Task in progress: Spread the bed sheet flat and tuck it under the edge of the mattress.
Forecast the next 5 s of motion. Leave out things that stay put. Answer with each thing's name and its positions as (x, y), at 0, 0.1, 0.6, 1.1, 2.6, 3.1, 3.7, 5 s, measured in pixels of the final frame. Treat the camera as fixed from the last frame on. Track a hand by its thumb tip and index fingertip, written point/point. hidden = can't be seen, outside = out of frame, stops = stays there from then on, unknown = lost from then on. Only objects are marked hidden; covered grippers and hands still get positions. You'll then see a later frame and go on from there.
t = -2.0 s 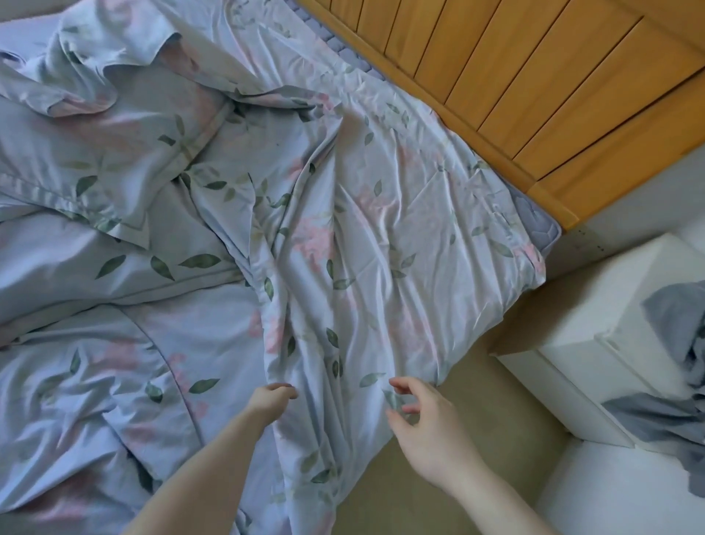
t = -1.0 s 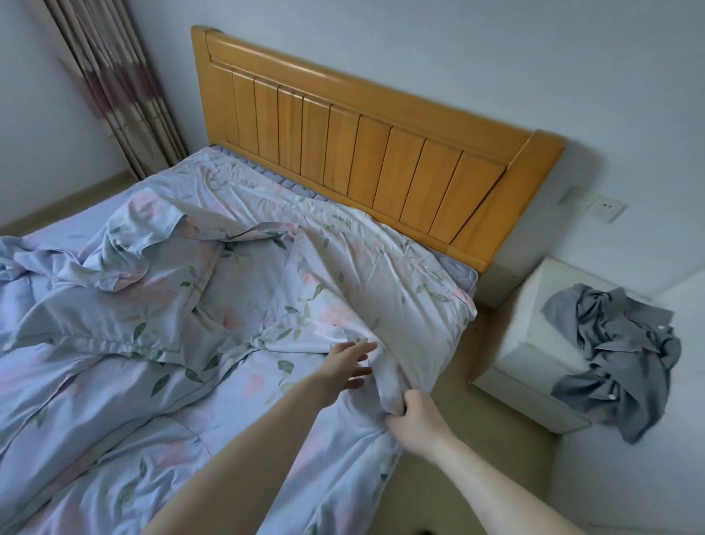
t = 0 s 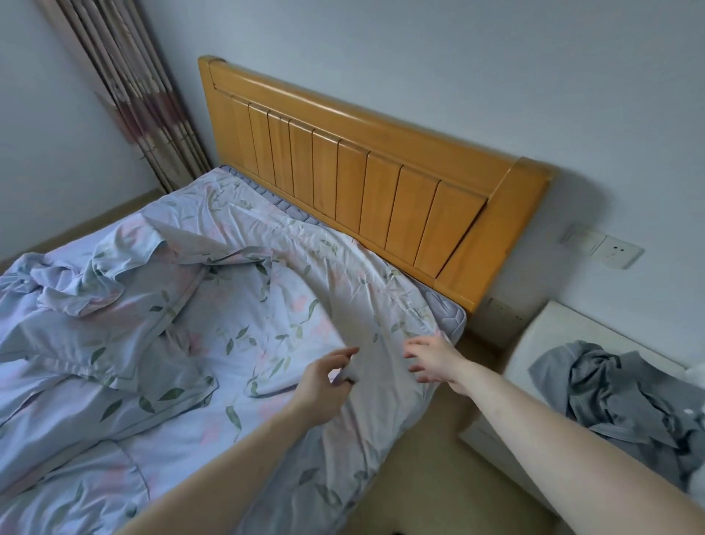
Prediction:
pale blue floral bed sheet: (204, 408) (210, 403) (204, 390) (198, 393) (206, 379) (200, 320) (233, 299) (335, 245)
left hand: (345, 381)/(360, 373) (354, 382)/(358, 386) (319, 380)/(352, 367) (321, 352)/(325, 364) (308, 345)/(310, 334) (388, 269)/(401, 265) (376, 301)/(381, 271) (448, 242)/(443, 248)
right hand: (406, 346)/(402, 347) (385, 331)/(383, 338) (344, 342)/(334, 365) (349, 370)/(332, 377) (366, 344)/(365, 339) (377, 313)/(387, 311) (477, 316)/(450, 304) (504, 299)/(499, 303)

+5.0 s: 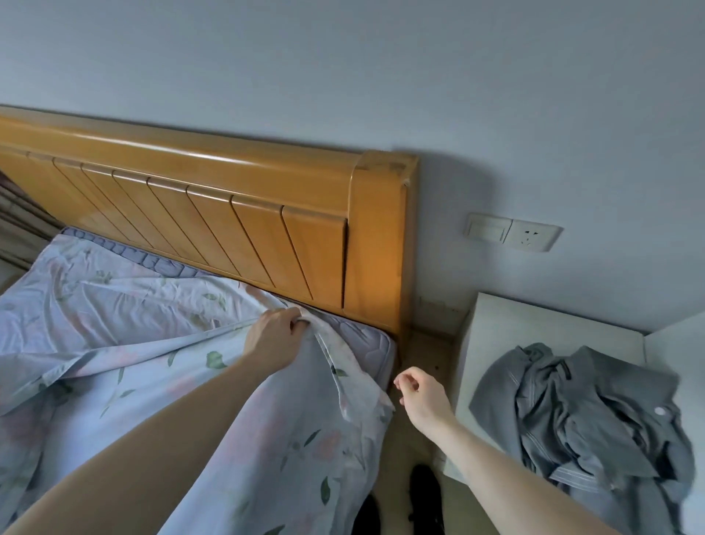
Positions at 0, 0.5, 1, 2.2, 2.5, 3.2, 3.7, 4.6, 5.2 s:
pale blue floral bed sheet: (105, 414) (259, 421) (291, 400) (317, 375) (330, 373) (310, 390) (299, 371) (280, 379) (264, 428)
left hand: (299, 318)/(293, 332) (331, 319)/(321, 329) (313, 338)/(312, 342) (338, 315)/(335, 322) (347, 305)/(346, 315) (349, 342)/(343, 331) (364, 376)/(358, 378) (346, 375)/(342, 371) (337, 475)/(335, 475)
right hand: (398, 373)/(393, 381) (341, 358)/(352, 348) (428, 351)/(421, 362) (438, 353)/(440, 361) (452, 351)/(449, 350) (387, 402)/(385, 418) (403, 418)/(398, 427) (392, 438)/(395, 440) (341, 503)/(350, 494)

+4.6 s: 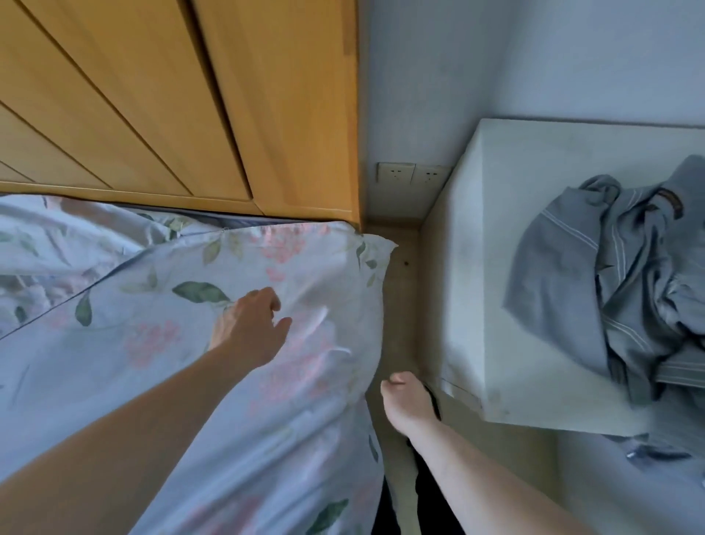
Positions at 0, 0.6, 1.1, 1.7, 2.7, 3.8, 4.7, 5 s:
pale blue floral bed sheet: (154, 359) (148, 453) (138, 507) outside outside outside outside outside
left hand: (289, 312)/(278, 308) (313, 469)/(309, 471) (298, 521)/(282, 488) outside outside outside outside outside
right hand: (384, 382)/(387, 381) (328, 504)/(338, 480) (338, 493)/(350, 459) outside outside outside outside outside

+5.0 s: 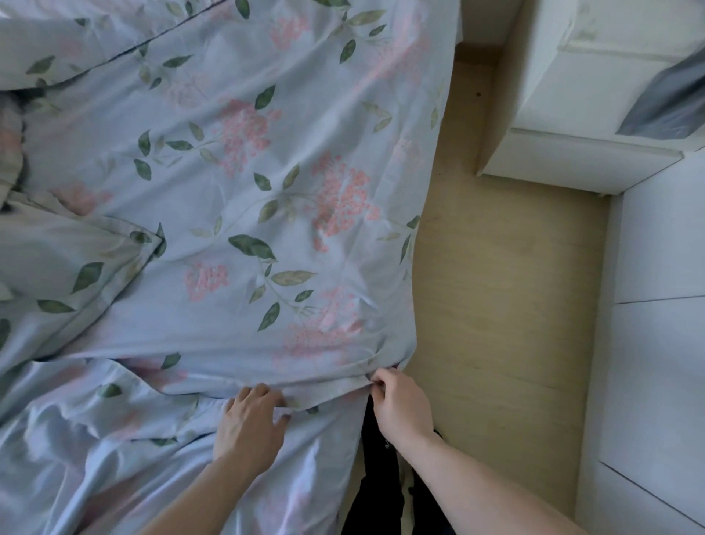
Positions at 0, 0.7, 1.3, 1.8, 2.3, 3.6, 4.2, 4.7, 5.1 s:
pale blue floral bed sheet: (187, 276) (160, 332) (126, 394) (82, 431) (55, 505) (139, 434) (135, 432) (109, 464) (71, 526)
left hand: (288, 413)/(284, 410) (380, 533)/(345, 521) outside outside outside outside outside outside outside
right hand: (376, 384)/(374, 390) (481, 441)/(481, 454) outside/(327, 523) outside outside outside outside outside outside

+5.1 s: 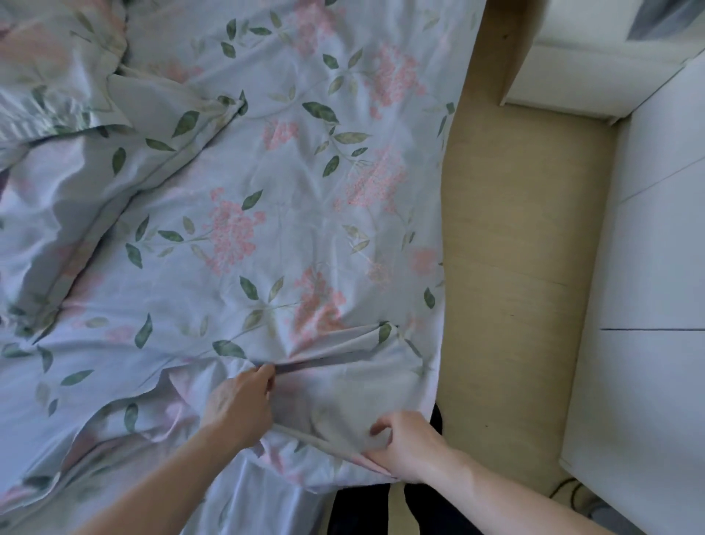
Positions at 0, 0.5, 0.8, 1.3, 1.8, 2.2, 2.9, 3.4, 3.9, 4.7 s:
pale blue floral bed sheet: (215, 221) (203, 262) (194, 293) (177, 333) (138, 373) (117, 417) (55, 505) outside outside (68, 525)
left hand: (258, 402)/(265, 395) (272, 489)/(280, 443) outside/(261, 528) outside outside outside outside outside outside outside
right hand: (362, 452)/(371, 432) outside outside/(400, 507) outside/(345, 527) outside outside outside outside outside outside

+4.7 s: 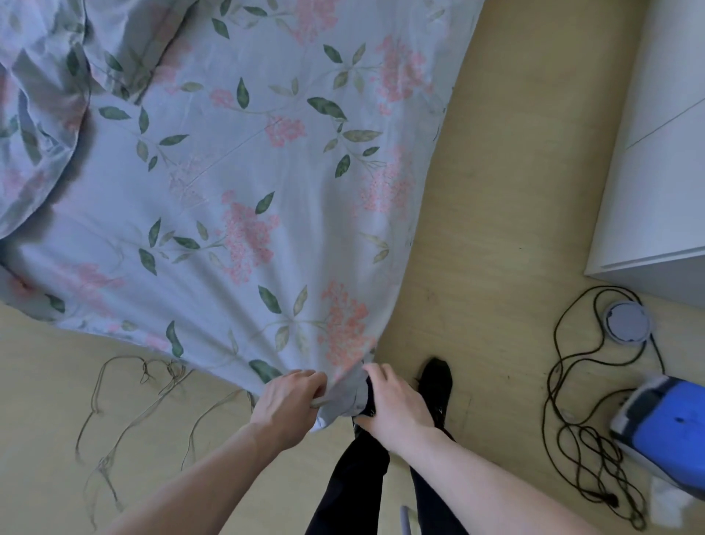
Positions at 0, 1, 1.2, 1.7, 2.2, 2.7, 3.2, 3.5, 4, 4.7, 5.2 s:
pale blue floral bed sheet: (237, 121) (209, 139) (205, 146) (196, 150) (214, 92) stops
left hand: (303, 400)/(309, 398) (257, 394)/(258, 393) (255, 375)/(256, 389) (252, 380)/(251, 394) (253, 435)/(248, 442) outside outside outside outside outside outside
right hand: (355, 411)/(363, 370) (368, 407)/(364, 406) (370, 414)/(366, 415) (384, 416)/(368, 421) (387, 431)/(372, 408) (321, 450)/(302, 398) (83, 514)/(89, 437) outside (3, 417)/(40, 357) outside/(46, 295) outside/(31, 360)

